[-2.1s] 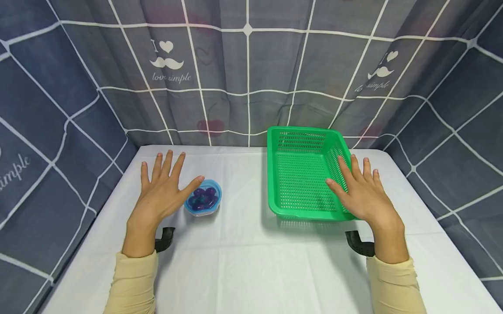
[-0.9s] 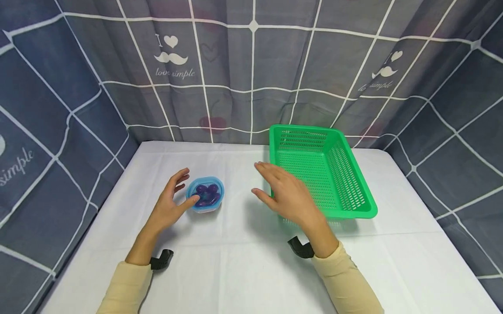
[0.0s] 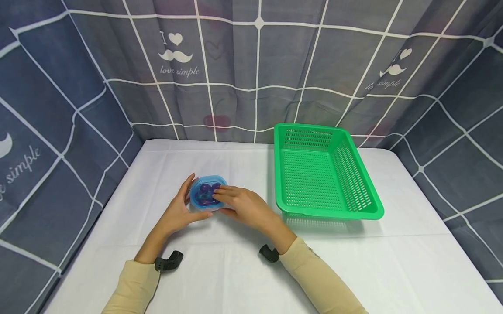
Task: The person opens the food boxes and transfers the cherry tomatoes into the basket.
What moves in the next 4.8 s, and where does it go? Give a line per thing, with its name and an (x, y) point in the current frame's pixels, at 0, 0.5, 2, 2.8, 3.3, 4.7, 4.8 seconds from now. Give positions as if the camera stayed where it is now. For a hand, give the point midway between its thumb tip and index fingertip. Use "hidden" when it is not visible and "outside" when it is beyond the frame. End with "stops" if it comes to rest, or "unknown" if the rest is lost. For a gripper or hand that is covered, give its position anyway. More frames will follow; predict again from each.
blue plastic lid: (208, 193) (208, 193) (209, 189) (227, 203) (240, 221) (240, 232) (240, 232)
right hand: (214, 206) (214, 207) (216, 198) (234, 220) (247, 237) (237, 228) (235, 221)

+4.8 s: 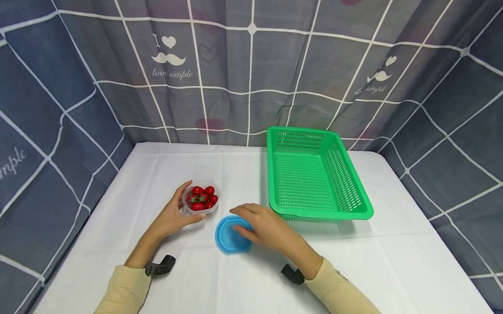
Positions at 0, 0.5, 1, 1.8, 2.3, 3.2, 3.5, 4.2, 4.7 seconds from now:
small red cherry tomato: (204, 198) (204, 198) (204, 198) (204, 198) (202, 198) (202, 198) (202, 195) (212, 180) (243, 163)
right hand: (229, 223) (218, 203) (210, 192) (200, 197) (197, 199) (197, 199) (196, 195) (208, 183) (240, 165)

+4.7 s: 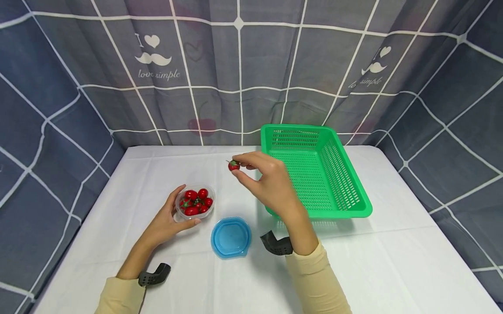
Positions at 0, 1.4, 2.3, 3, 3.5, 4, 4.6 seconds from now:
small red cherry tomato: (233, 166) (297, 153) (303, 159) (284, 195) stops
right hand: (230, 167) (296, 151) (301, 158) (292, 157) (271, 159) (250, 165) (221, 180)

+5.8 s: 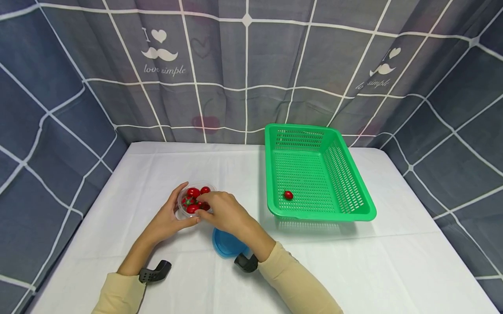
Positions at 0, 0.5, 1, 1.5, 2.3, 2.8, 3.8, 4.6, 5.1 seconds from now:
large oval red cherry tomato: (193, 208) (193, 209) (192, 209) (192, 208) (192, 203) (194, 193) (225, 169) (256, 156) (279, 149)
right hand: (193, 210) (191, 213) (190, 211) (190, 211) (188, 204) (190, 196) (222, 171) (253, 157) (277, 149)

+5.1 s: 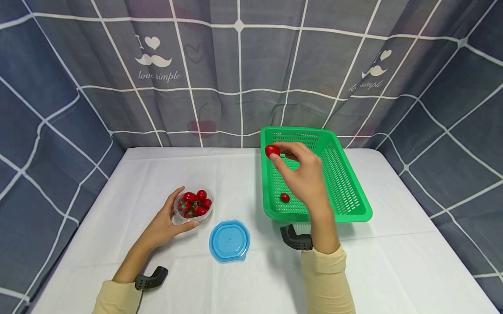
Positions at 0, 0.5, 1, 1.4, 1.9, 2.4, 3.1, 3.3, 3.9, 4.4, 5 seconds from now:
large oval red cherry tomato: (273, 152) (292, 148) (305, 151) (309, 154) (309, 155) (295, 190) stops
right hand: (271, 151) (291, 148) (304, 149) (310, 152) (310, 153) (309, 152) (297, 152) (289, 152) (263, 158) (242, 165) (212, 181)

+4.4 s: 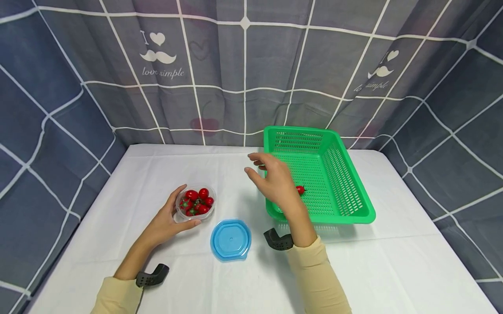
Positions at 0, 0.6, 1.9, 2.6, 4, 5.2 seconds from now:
red cherry tomato with green stem: (186, 204) (186, 204) (186, 204) (184, 204) (187, 200) (231, 164)
right hand: (245, 164) (215, 179) (184, 207) (181, 206) (181, 204) (227, 167)

